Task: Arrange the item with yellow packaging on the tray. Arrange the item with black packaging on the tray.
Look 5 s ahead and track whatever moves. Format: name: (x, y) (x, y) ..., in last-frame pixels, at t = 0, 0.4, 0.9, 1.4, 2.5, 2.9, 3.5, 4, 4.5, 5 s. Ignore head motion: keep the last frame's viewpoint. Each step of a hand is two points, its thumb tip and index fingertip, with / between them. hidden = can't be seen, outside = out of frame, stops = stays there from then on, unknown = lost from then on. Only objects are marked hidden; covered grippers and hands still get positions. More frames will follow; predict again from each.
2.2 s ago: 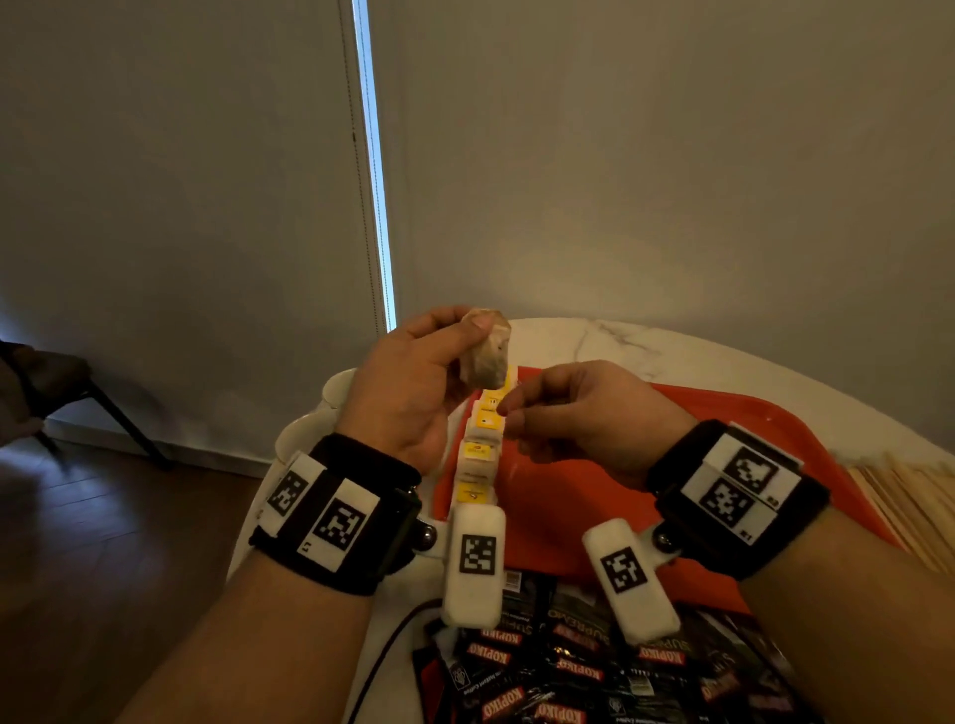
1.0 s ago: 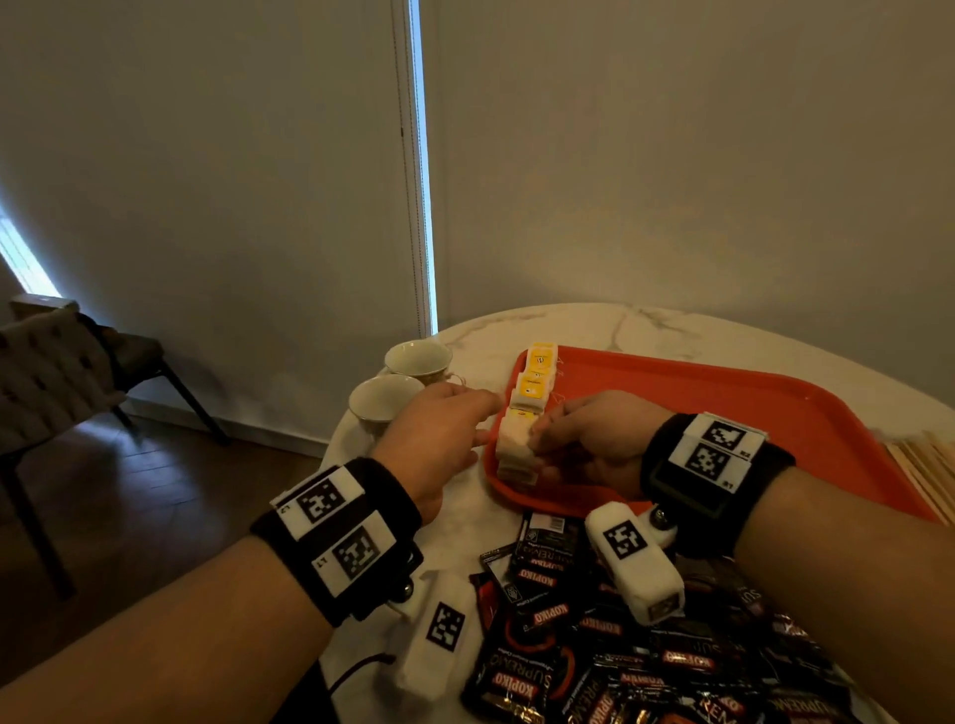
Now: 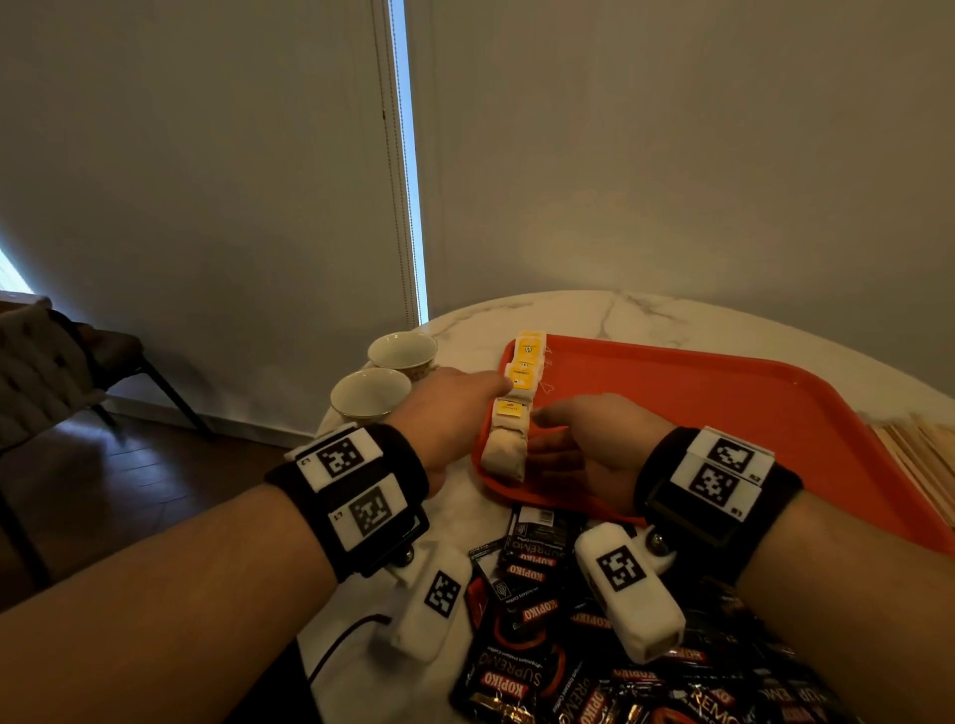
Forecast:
bunch of black coffee sachets: hidden hidden hidden hidden hidden (562, 555) (538, 572) (543, 518) (568, 475) (597, 401)
left hand: (507, 378)/(502, 388) (536, 351)/(522, 370) (528, 335)/(504, 354) (520, 331)/(516, 349) (524, 324)/(516, 336) (550, 384)/(547, 390) (502, 650)/(515, 528) (529, 513)/(541, 500) (520, 452)/(526, 481) (597, 400)/(586, 411)
right hand: (531, 419)/(524, 424) (541, 376)/(537, 395) (552, 353)/(545, 379) (558, 331)/(545, 361) (571, 303)/(571, 335) (560, 447)/(560, 437) (587, 633)/(537, 559) (557, 569)/(527, 498) (577, 467)/(561, 417) (617, 415)/(604, 389)

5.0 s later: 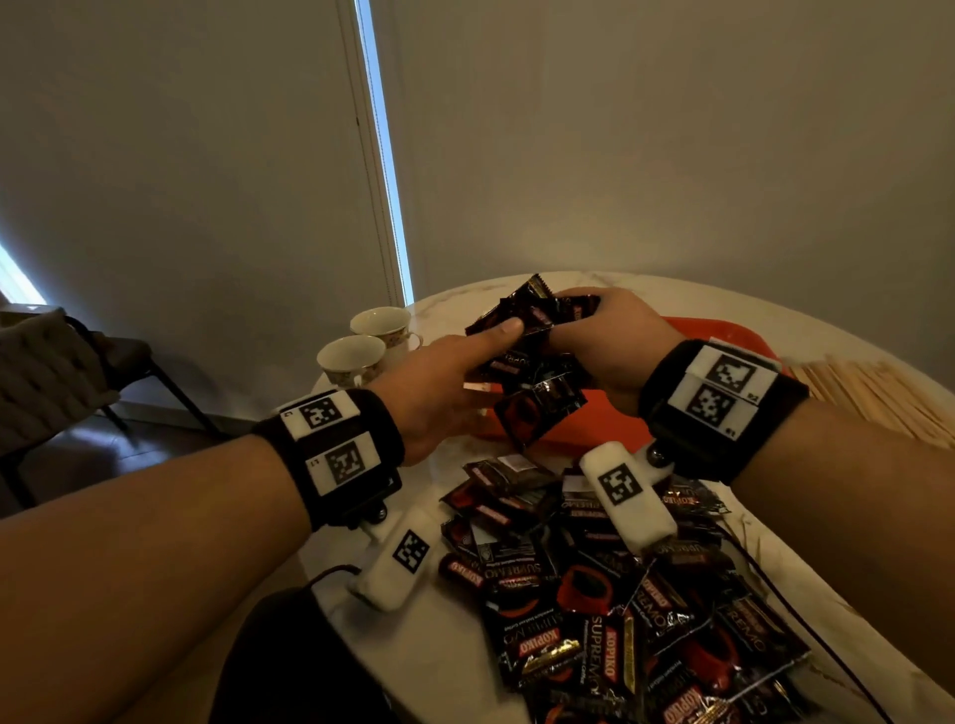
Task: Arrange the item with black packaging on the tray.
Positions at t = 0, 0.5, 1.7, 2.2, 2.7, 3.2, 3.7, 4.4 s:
bunch of black coffee sachets: (530, 340) (549, 294) (545, 321) (516, 324) (483, 300) (474, 291) (494, 301) (468, 297)
black Kopiko coffee sachet: (539, 408) (521, 389) (532, 408) (532, 408) (537, 413) (543, 372) (544, 295) (525, 293)
left hand: (518, 329)/(519, 347) (521, 367)/(523, 355) (526, 264)/(561, 297) (538, 299)/(547, 309) (489, 307)/(495, 293) (485, 311)/(488, 295) (524, 330)/(519, 303) (501, 318)/(489, 304)
right hand: (542, 347)/(532, 327) (561, 313)/(552, 293) (552, 320)/(538, 278) (533, 321)/(519, 294) (526, 407)/(516, 384) (551, 379)/(549, 370) (542, 308)/(533, 287) (539, 315)/(538, 306)

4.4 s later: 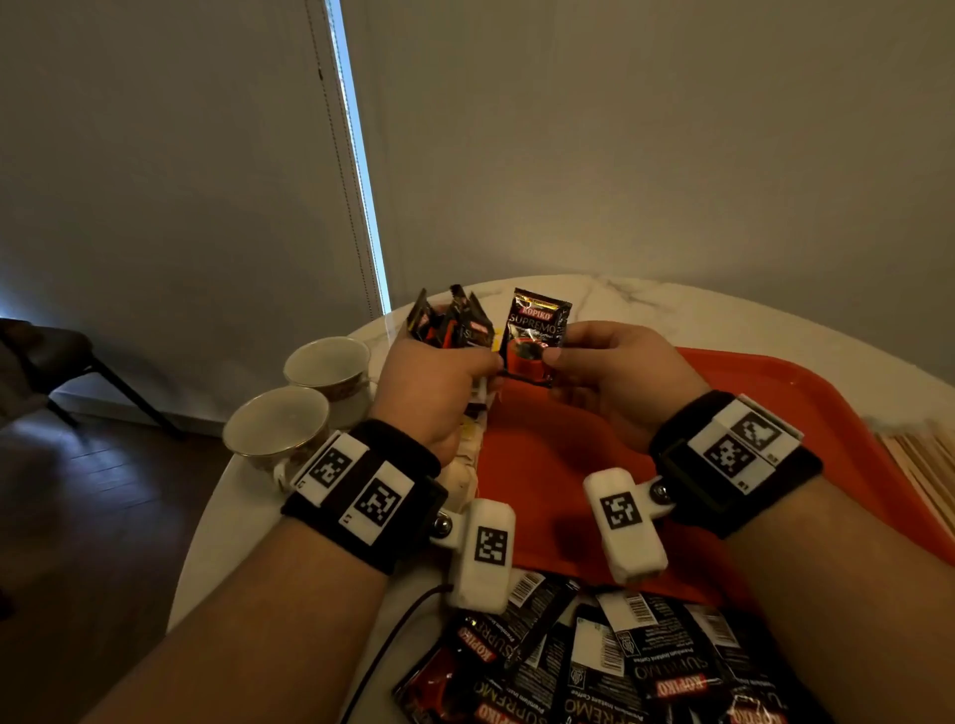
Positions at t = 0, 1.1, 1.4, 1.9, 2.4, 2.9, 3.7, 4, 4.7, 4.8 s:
bunch of black coffee sachets: (452, 328) (434, 323) (453, 328) (445, 322) (475, 330) (470, 332) (448, 322) (438, 321) (443, 324) (447, 326)
black Kopiko coffee sachet: (533, 337) (522, 342) (505, 334) stops
black Kopiko coffee sachet: hidden hidden (475, 337) (525, 333) (522, 320) (532, 335) (548, 291) (545, 349) (524, 356) (523, 355)
left hand: (496, 364)/(481, 340) (460, 335)/(453, 324) (489, 329)/(475, 327) (476, 319)/(469, 314) (511, 355)/(510, 352) (513, 355)/(503, 344) (477, 326)/(478, 330) (461, 324)/(462, 324) (465, 330)/(465, 326) (470, 329)/(470, 330)
right hand: (550, 363)/(549, 351) (549, 346)/(555, 355) (516, 334)/(525, 341) (537, 355)/(561, 360) (507, 361)/(540, 309) (554, 319)/(546, 319) (557, 326)/(557, 312) (558, 359)/(567, 357) (552, 357)/(553, 368) (556, 354)/(557, 362)

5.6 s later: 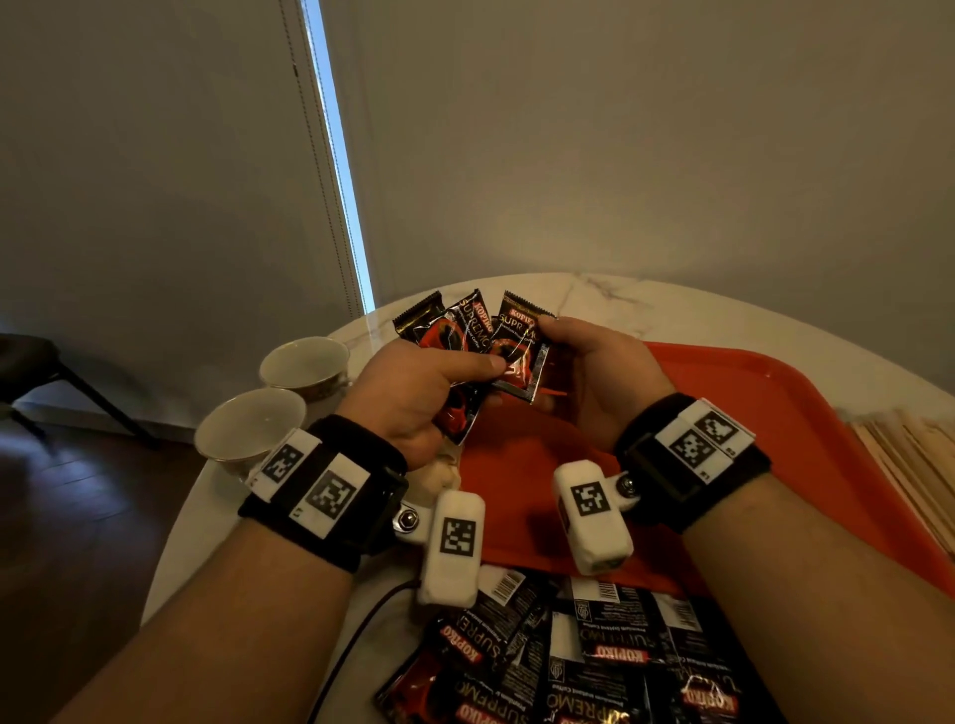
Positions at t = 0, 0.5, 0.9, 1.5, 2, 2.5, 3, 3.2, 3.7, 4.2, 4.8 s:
bunch of black coffee sachets: (454, 337) (431, 333) (422, 330) (423, 331) (455, 341) (456, 346) (444, 341) (436, 335) (420, 322) (422, 323) (453, 341)
black Kopiko coffee sachet: (521, 345) (506, 311) (526, 360) (511, 367) hidden hidden hidden hidden (504, 346) stops
black Kopiko coffee sachet: hidden hidden hidden hidden (485, 322) (516, 353) (515, 343) (503, 328) (512, 372) (505, 380) hidden
left hand: (501, 369)/(495, 358) (470, 331)/(470, 332) (437, 328)/(447, 326) (446, 331)/(448, 333) (501, 355)/(499, 352) (511, 361)/(498, 340) (502, 355)/(490, 346) (486, 342)/(476, 343) (442, 331)/(439, 327) (443, 330)/(444, 326) (508, 363)/(501, 351)
right hand: (540, 323)/(520, 328) (528, 338)/(530, 326) (545, 373)/(548, 368) (525, 369)/(534, 373) (507, 328)/(505, 344) (529, 345)/(547, 339) (546, 314)/(540, 328) (519, 352)/(515, 336) (538, 380)/(543, 377) (526, 376)/(535, 383) (520, 359)/(525, 349)

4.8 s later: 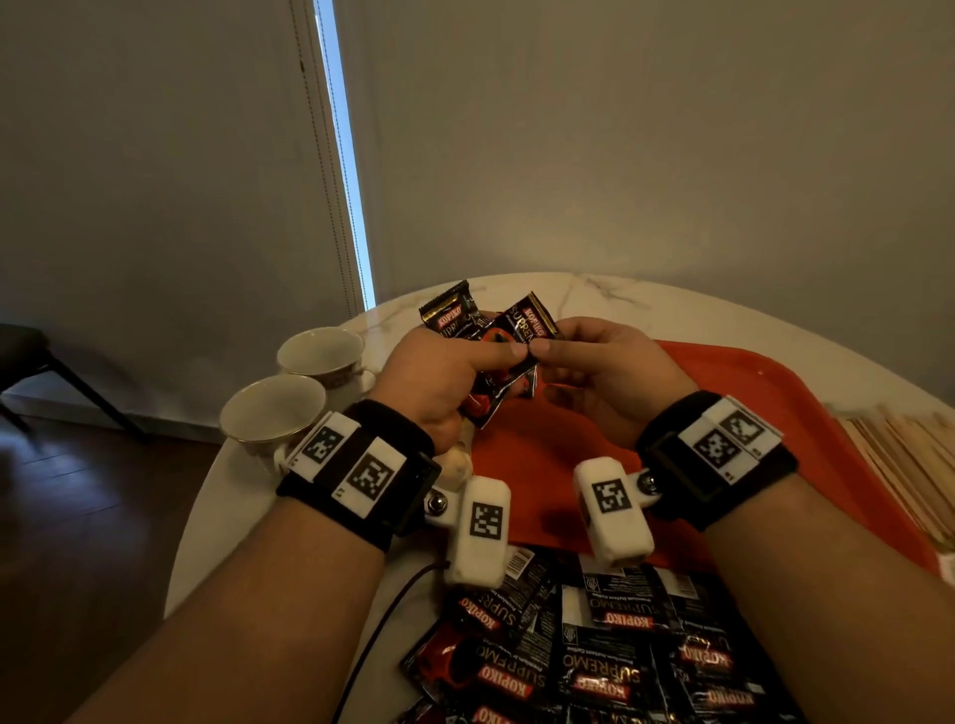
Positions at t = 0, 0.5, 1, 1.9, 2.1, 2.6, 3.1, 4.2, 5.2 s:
bunch of black coffee sachets: (469, 331) (472, 329) (451, 321) (427, 308) (428, 310) (471, 319) (487, 321) hidden hidden
black Kopiko coffee sachet: (519, 331) (544, 336) (529, 309) (510, 383) (510, 383) hidden hidden (512, 368) (512, 368)
black Kopiko coffee sachet: hidden hidden hidden (454, 334) (455, 335) (502, 350) (543, 347) (509, 398) (508, 409)
black Kopiko coffee sachet: hidden hidden hidden (398, 295) (401, 295) (447, 307) (485, 324) (430, 313) (466, 332)
left hand: (522, 354)/(514, 342) (527, 347)/(512, 333) (504, 334)/(490, 324) (459, 318)/(441, 311) (458, 315)/(442, 312) (506, 325)/(498, 318) (535, 367)/(530, 337) (455, 310)/(444, 310) (475, 340)/(477, 326)
right hand: (533, 350)/(537, 340) (575, 312)/(563, 310) (543, 339)/(552, 330) (529, 380)/(535, 388) (529, 380)/(537, 389) (526, 353)/(522, 355) (561, 347)/(562, 341) (536, 390)/(538, 392) (524, 344)/(525, 348)

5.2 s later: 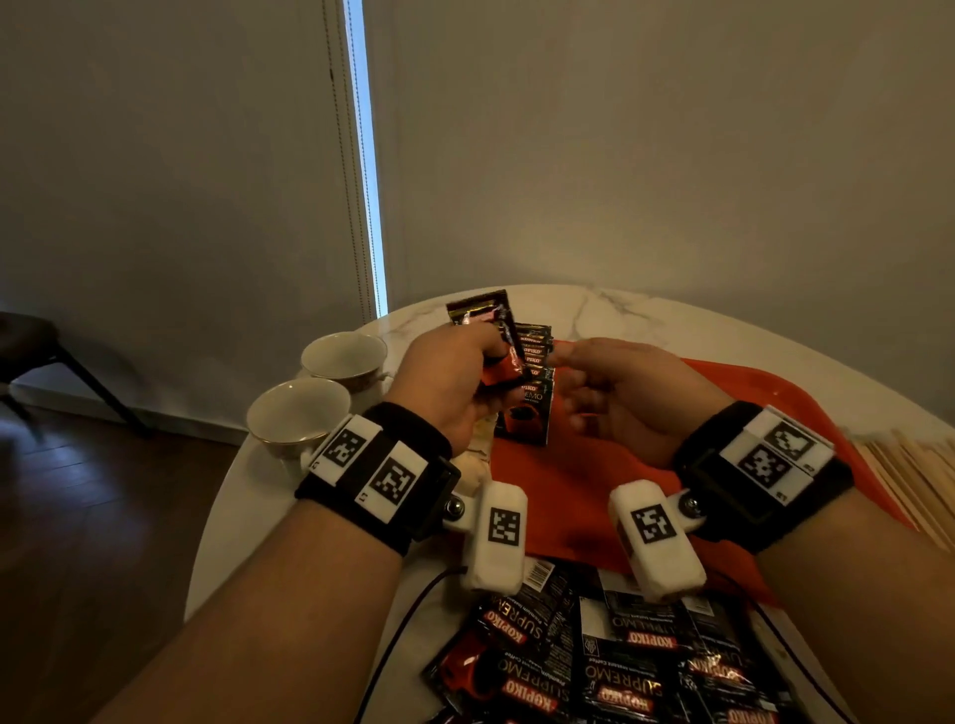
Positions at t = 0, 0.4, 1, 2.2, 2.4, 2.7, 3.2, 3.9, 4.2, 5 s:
black Kopiko coffee sachet: (491, 342) (524, 368) (542, 377) (523, 428) stops
bunch of black coffee sachets: hidden hidden hidden (552, 667) (552, 667) outside (485, 668) (449, 616) (439, 599) (382, 570)
left hand: (500, 351)/(502, 337) (517, 335)/(502, 321) (497, 307)/(477, 302) (526, 312)/(522, 319) (575, 493)/(535, 456) outside/(541, 674) outside/(468, 604) outside/(422, 582) outside/(427, 596) (368, 640)/(366, 582)
right hand: (550, 356)/(548, 360) (542, 404)/(557, 391) (569, 390)/(571, 384) (541, 464)/(550, 437) (581, 702)/(534, 526) outside outside/(478, 580) outside/(458, 640) (484, 661)/(468, 653) outside/(450, 511)

